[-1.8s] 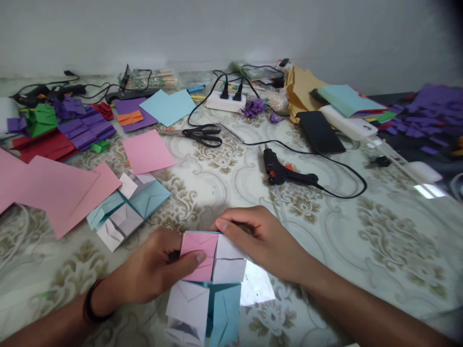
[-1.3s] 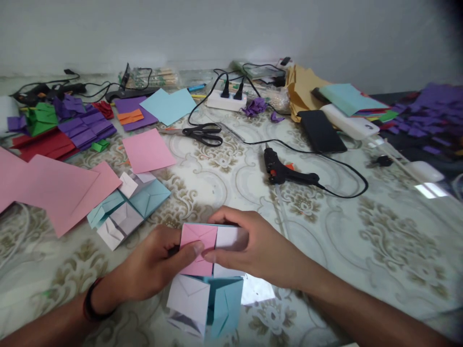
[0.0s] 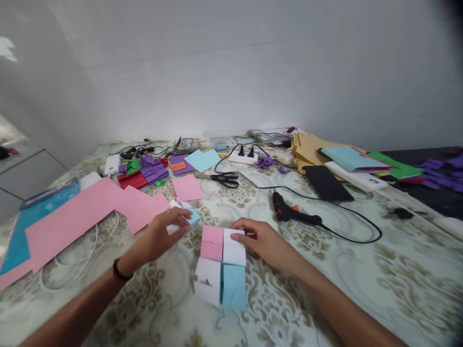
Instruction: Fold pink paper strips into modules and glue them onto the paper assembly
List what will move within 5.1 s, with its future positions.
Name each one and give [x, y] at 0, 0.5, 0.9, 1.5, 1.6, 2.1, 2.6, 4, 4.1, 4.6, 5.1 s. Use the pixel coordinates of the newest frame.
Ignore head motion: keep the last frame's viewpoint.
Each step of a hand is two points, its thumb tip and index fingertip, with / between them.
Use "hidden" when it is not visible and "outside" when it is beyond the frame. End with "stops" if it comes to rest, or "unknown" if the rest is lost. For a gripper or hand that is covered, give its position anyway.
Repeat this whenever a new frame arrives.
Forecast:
pink, white and blue folded paper assembly: [221, 263] [212, 245] [210, 242] [217, 216] [218, 216] [219, 212] [224, 215] stops
small pink paper sheet: [187, 188] [187, 188] [187, 188] [206, 183] [205, 184] [201, 178] [245, 177] hidden hidden [232, 117] hidden
left hand: [187, 226]/[190, 215] [183, 204]/[188, 189] [194, 202]/[198, 186] [197, 192]/[197, 185] [197, 192]/[197, 185] [194, 179]/[190, 182] [211, 182]/[215, 180] [198, 124]/[208, 98] [173, 129]/[199, 85] [203, 126]/[194, 121] [108, 100]/[203, 129]
right hand: [231, 233]/[230, 234] [238, 225]/[229, 219] [213, 296]/[199, 261] [225, 240]/[213, 223] [226, 237]/[212, 220] [230, 229]/[217, 223] [253, 195]/[260, 151] [277, 147]/[259, 163] [278, 145]/[262, 168] [266, 152]/[256, 115] [283, 165]/[277, 156]

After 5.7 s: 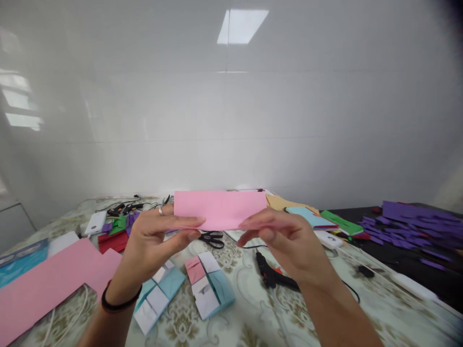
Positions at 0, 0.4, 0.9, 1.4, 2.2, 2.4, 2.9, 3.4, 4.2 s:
small pink paper sheet: [220, 210] [221, 213] [224, 212] [225, 214] [225, 253] [226, 256] [225, 265] stops
left hand: [199, 230]/[205, 220] [197, 221]/[201, 233] [200, 217]/[199, 212] [204, 220]/[212, 212] [219, 230]/[221, 246] [220, 233]/[219, 250] [214, 229]/[217, 220] [212, 228]/[218, 220] [208, 222]/[211, 215]
right hand: [253, 231]/[243, 227] [249, 217]/[237, 220] [252, 207]/[242, 216] [248, 206]/[246, 193] [226, 226]/[220, 226] [223, 228]/[220, 230] [220, 232]/[222, 243] [228, 221]/[226, 230] [222, 223]/[223, 235]

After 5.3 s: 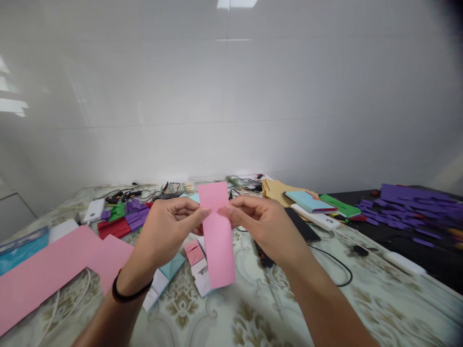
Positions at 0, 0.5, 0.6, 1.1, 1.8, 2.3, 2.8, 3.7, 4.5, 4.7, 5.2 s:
small pink paper sheet: [218, 234] [215, 227] [216, 228] [217, 220] [217, 209] [211, 200] [210, 195] [205, 196] [213, 224] [214, 226] [220, 244]
left hand: [212, 211]/[210, 221] [208, 207]/[207, 216] [209, 206]/[207, 215] [212, 214]/[214, 213] [215, 222]/[217, 213] [213, 212]/[209, 213] [209, 216]/[211, 215] [203, 202]/[201, 212] [209, 206]/[207, 216] [208, 209]/[209, 218] [205, 201]/[207, 197]
right hand: [218, 208]/[220, 215] [215, 210]/[220, 222] [217, 210]/[224, 222] [221, 204]/[223, 215] [221, 206]/[226, 220] [218, 212]/[225, 227] [217, 213]/[219, 226] [213, 219]/[221, 233] [215, 212]/[221, 223] [218, 208]/[219, 214] [216, 213]/[222, 226]

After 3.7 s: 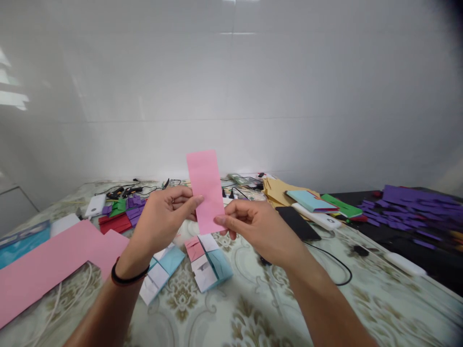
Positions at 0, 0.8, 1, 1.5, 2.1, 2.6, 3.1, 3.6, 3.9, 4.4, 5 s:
small pink paper sheet: [207, 192] [215, 220] [215, 223] [221, 240] [228, 250] [227, 249] [198, 220] [215, 223] [220, 230] [215, 231] [208, 223]
left hand: [204, 198]/[202, 208] [210, 202]/[209, 212] [210, 205]/[210, 214] [207, 197]/[209, 193] [213, 203]/[215, 200] [216, 206]/[216, 212] [172, 181]/[175, 189] [198, 195]/[202, 204] [202, 197]/[207, 205] [212, 210]/[216, 216] [200, 202]/[203, 204]
right hand: [214, 216]/[222, 230] [217, 208]/[222, 220] [220, 204]/[220, 211] [217, 210]/[224, 222] [223, 202]/[227, 214] [218, 208]/[221, 221] [219, 224]/[233, 236] [222, 206]/[222, 206] [220, 212]/[220, 217] [223, 222]/[221, 224] [216, 213]/[215, 216]

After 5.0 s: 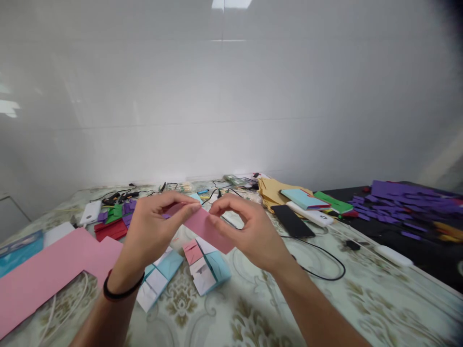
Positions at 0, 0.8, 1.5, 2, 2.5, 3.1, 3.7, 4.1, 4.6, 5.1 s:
small pink paper sheet: [204, 226] [183, 214] [211, 226] [208, 226] [213, 224] [188, 212] [214, 224] [223, 204] [199, 220] [195, 203]
left hand: [196, 206]/[199, 207] [169, 198]/[170, 203] [207, 220]/[212, 224] [189, 221]/[199, 223] [199, 219]/[204, 215] [173, 205]/[175, 213] [192, 218]/[198, 225] [171, 199]/[172, 200] [207, 244]/[210, 215] [209, 221]/[205, 190]
right hand: [211, 215]/[211, 218] [225, 219]/[228, 221] [219, 219]/[220, 226] [221, 222]/[220, 230] [222, 218]/[221, 225] [246, 205]/[249, 211] [231, 221]/[230, 227] [237, 199]/[240, 204] [207, 212]/[206, 207] [205, 225]/[203, 202]

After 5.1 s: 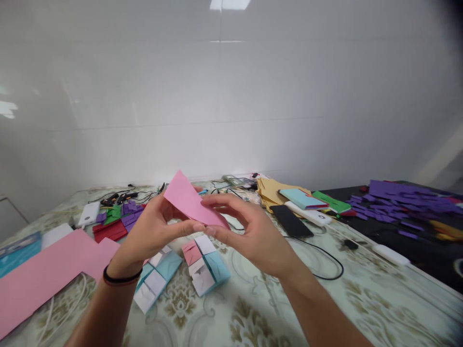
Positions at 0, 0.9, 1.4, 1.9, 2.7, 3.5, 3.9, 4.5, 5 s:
small pink paper sheet: [193, 204] [189, 217] [201, 219] [212, 216] [207, 224] [210, 227] [211, 228] [213, 236] [210, 227]
left hand: [207, 222]/[203, 191] [189, 200]/[188, 204] [197, 205]/[196, 219] [202, 210]/[206, 219] [202, 210]/[203, 218] [200, 209]/[203, 202] [197, 207]/[204, 200] [197, 208]/[205, 201] [196, 204]/[199, 189]
right hand: [203, 227]/[201, 203] [228, 223]/[200, 212] [212, 240]/[205, 240] [212, 217]/[223, 228] [215, 206]/[209, 205] [213, 211]/[211, 216] [215, 208]/[214, 211] [225, 197]/[227, 215] [215, 204]/[223, 220]

